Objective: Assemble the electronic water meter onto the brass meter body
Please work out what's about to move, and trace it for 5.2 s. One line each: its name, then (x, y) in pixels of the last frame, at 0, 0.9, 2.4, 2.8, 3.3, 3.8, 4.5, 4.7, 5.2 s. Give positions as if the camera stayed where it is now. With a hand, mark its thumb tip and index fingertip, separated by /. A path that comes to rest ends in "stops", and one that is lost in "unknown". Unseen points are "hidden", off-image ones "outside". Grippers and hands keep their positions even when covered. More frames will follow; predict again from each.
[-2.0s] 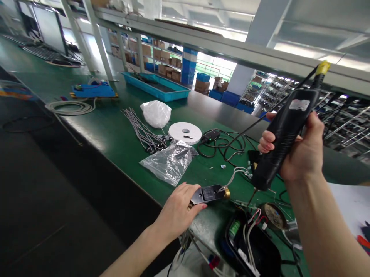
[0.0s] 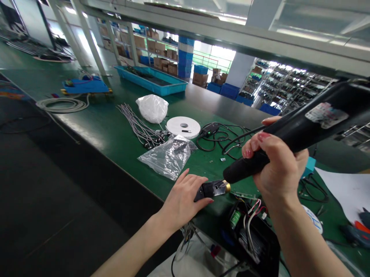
black electric screwdriver: (295, 132) (272, 136) (233, 146) stops
brass meter body: (210, 192) (209, 191) (206, 190) (202, 193) (204, 195) (193, 197) (209, 191) (205, 190) (205, 190)
black plastic cover: (210, 189) (209, 187) (207, 185) (202, 188) (205, 189) (208, 187) (249, 149) (264, 139) (285, 134)
silver metal plate: hidden hidden hidden hidden hidden (199, 198) (216, 189) (207, 187) (207, 187)
grey sensor cables: (230, 189) hidden hidden (238, 168) (238, 168) (238, 168) (238, 168) (239, 164) (226, 151)
left hand: (212, 200)/(210, 184) (211, 196)/(209, 183) (206, 195)/(208, 179) (202, 198)/(204, 176) (198, 200)/(198, 177) (193, 201)/(193, 184) (224, 194)/(225, 177) (246, 176)/(242, 175) (219, 149)/(217, 158)
right hand: (259, 136)/(267, 127) (237, 143)/(243, 133) (227, 137)/(229, 134) (211, 201)/(205, 184) (213, 196)/(206, 185) (212, 196)/(208, 182) (247, 165)/(241, 158) (259, 154)/(252, 150) (280, 148)/(272, 144)

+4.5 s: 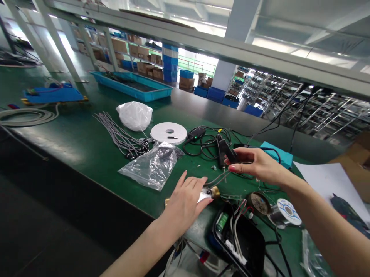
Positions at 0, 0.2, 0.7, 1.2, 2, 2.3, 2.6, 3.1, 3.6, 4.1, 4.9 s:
black electric screwdriver: (221, 149) (221, 149) (221, 149) (221, 149) (221, 149) (221, 149) (220, 148) (232, 134) (240, 138) (267, 135) (251, 139)
black plastic cover: (229, 153) (240, 144) (257, 137) (263, 130) (190, 164) (191, 158) stops
silver metal plate: (203, 195) (194, 194) (194, 194) (194, 194) (194, 194) (194, 194) (194, 194) (197, 193) (200, 191) stops
grey sensor cables: (217, 179) (227, 166) (215, 154) (183, 165) (163, 177) (167, 173) (204, 161) stops
left hand: (211, 199)/(211, 182) (230, 179)/(227, 178) (204, 154)/(202, 164) (179, 146)/(180, 157) (154, 172)/(164, 179) (162, 171)/(167, 175) (182, 181)/(176, 174) (201, 204)/(199, 186) (198, 199)/(200, 189) (203, 199)/(199, 193) (202, 199)/(199, 191)
right hand: (229, 169)/(225, 162) (239, 158)/(234, 153) (257, 150)/(252, 146) (257, 144)/(256, 141) (195, 172)/(195, 161) (196, 156)/(199, 148) (215, 148)/(222, 145) (226, 134)/(226, 134) (254, 115)/(231, 119) (269, 122)/(255, 121) (237, 137)/(235, 131)

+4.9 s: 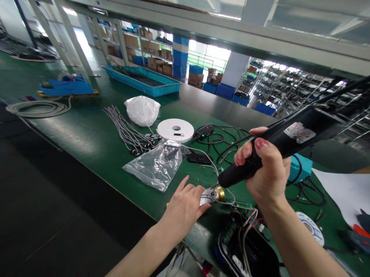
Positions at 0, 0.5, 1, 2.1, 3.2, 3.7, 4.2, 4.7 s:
black electric screwdriver: (277, 145) (259, 135) (272, 137) (330, 163) (290, 153) (298, 160) (305, 161) (349, 156)
brass meter body: (205, 199) (206, 198) (207, 198) (207, 198) (204, 200) (220, 199) stops
silver metal plate: (206, 196) (207, 196) (208, 197) (208, 197) (206, 198) (204, 199) (201, 200) (199, 200)
left hand: (207, 205)/(205, 195) (207, 206)/(205, 197) (211, 189)/(213, 193) (202, 175)/(202, 174) (212, 205)/(212, 189) (218, 198)/(212, 202) (218, 199)/(217, 203) (203, 178)/(202, 180)
right hand: (257, 141)/(254, 133) (229, 140)/(235, 137) (238, 141)/(243, 138) (281, 156)/(290, 148) (247, 153)/(253, 150) (257, 151)/(262, 144) (260, 152)/(264, 144) (291, 146)/(298, 139)

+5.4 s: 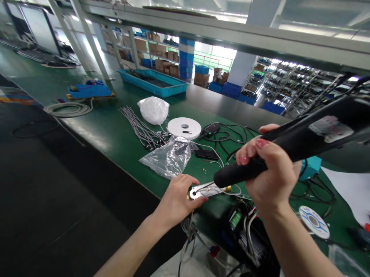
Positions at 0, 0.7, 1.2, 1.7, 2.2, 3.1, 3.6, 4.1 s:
black electric screwdriver: (295, 144) (230, 136) (230, 130) (240, 131) (290, 135) (256, 151) (241, 142) (259, 144)
brass meter body: (206, 192) (208, 193) (208, 192) (205, 194) (205, 194) (200, 197) (197, 199) (205, 194)
silver metal plate: (206, 190) (208, 190) (208, 189) (207, 190) (207, 190) (199, 194) (196, 196) (200, 193)
left hand: (207, 199)/(199, 188) (209, 199)/(199, 192) (207, 202)/(201, 188) (195, 190)/(195, 192) (203, 171)/(202, 173) (204, 201)/(203, 193) (203, 199)/(203, 193) (198, 201)/(197, 202)
right hand: (258, 142)/(264, 133) (205, 141)/(211, 133) (204, 138)/(208, 137) (213, 136)/(218, 128) (258, 129)/(265, 121) (219, 154)/(225, 146) (203, 155)/(211, 150) (220, 148)/(226, 140)

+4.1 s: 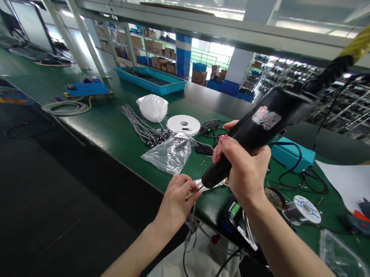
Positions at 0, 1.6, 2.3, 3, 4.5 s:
black electric screwdriver: (254, 132) (230, 138) stops
brass meter body: (205, 186) hidden (200, 188) (206, 186) (209, 202)
grey sensor cables: (207, 145) (207, 145) (211, 151) (211, 162) (302, 156)
right hand: (220, 138)/(225, 131) (223, 125)/(226, 123) (207, 180)/(209, 183) (216, 167)/(218, 175) (233, 175)/(239, 172)

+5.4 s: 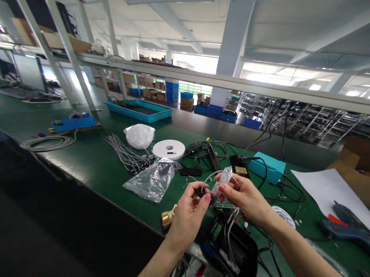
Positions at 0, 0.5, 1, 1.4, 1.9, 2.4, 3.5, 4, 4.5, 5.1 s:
silver metal plate: (222, 183) (223, 189) (224, 190) (227, 192) (228, 193) (236, 194) (338, 275) outside hidden hidden
grey sensor cables: (208, 182) (208, 189) (208, 192) (206, 190) (203, 192) (207, 186) hidden (235, 169) (259, 215) (255, 234)
left hand: (209, 194)/(207, 188) (209, 198)/(208, 191) (215, 205)/(215, 200) (213, 201)/(214, 199) (214, 200)/(213, 200) (220, 194)/(216, 198) unknown
right hand: (219, 188)/(217, 184) (223, 187)/(219, 186) (222, 192)/(218, 187) (225, 196)/(222, 190) (222, 201)/(221, 192) (229, 201)/(228, 189) (325, 266)/(327, 274) (301, 242)/(300, 236) (306, 241)/(288, 246) (293, 258)/(283, 266)

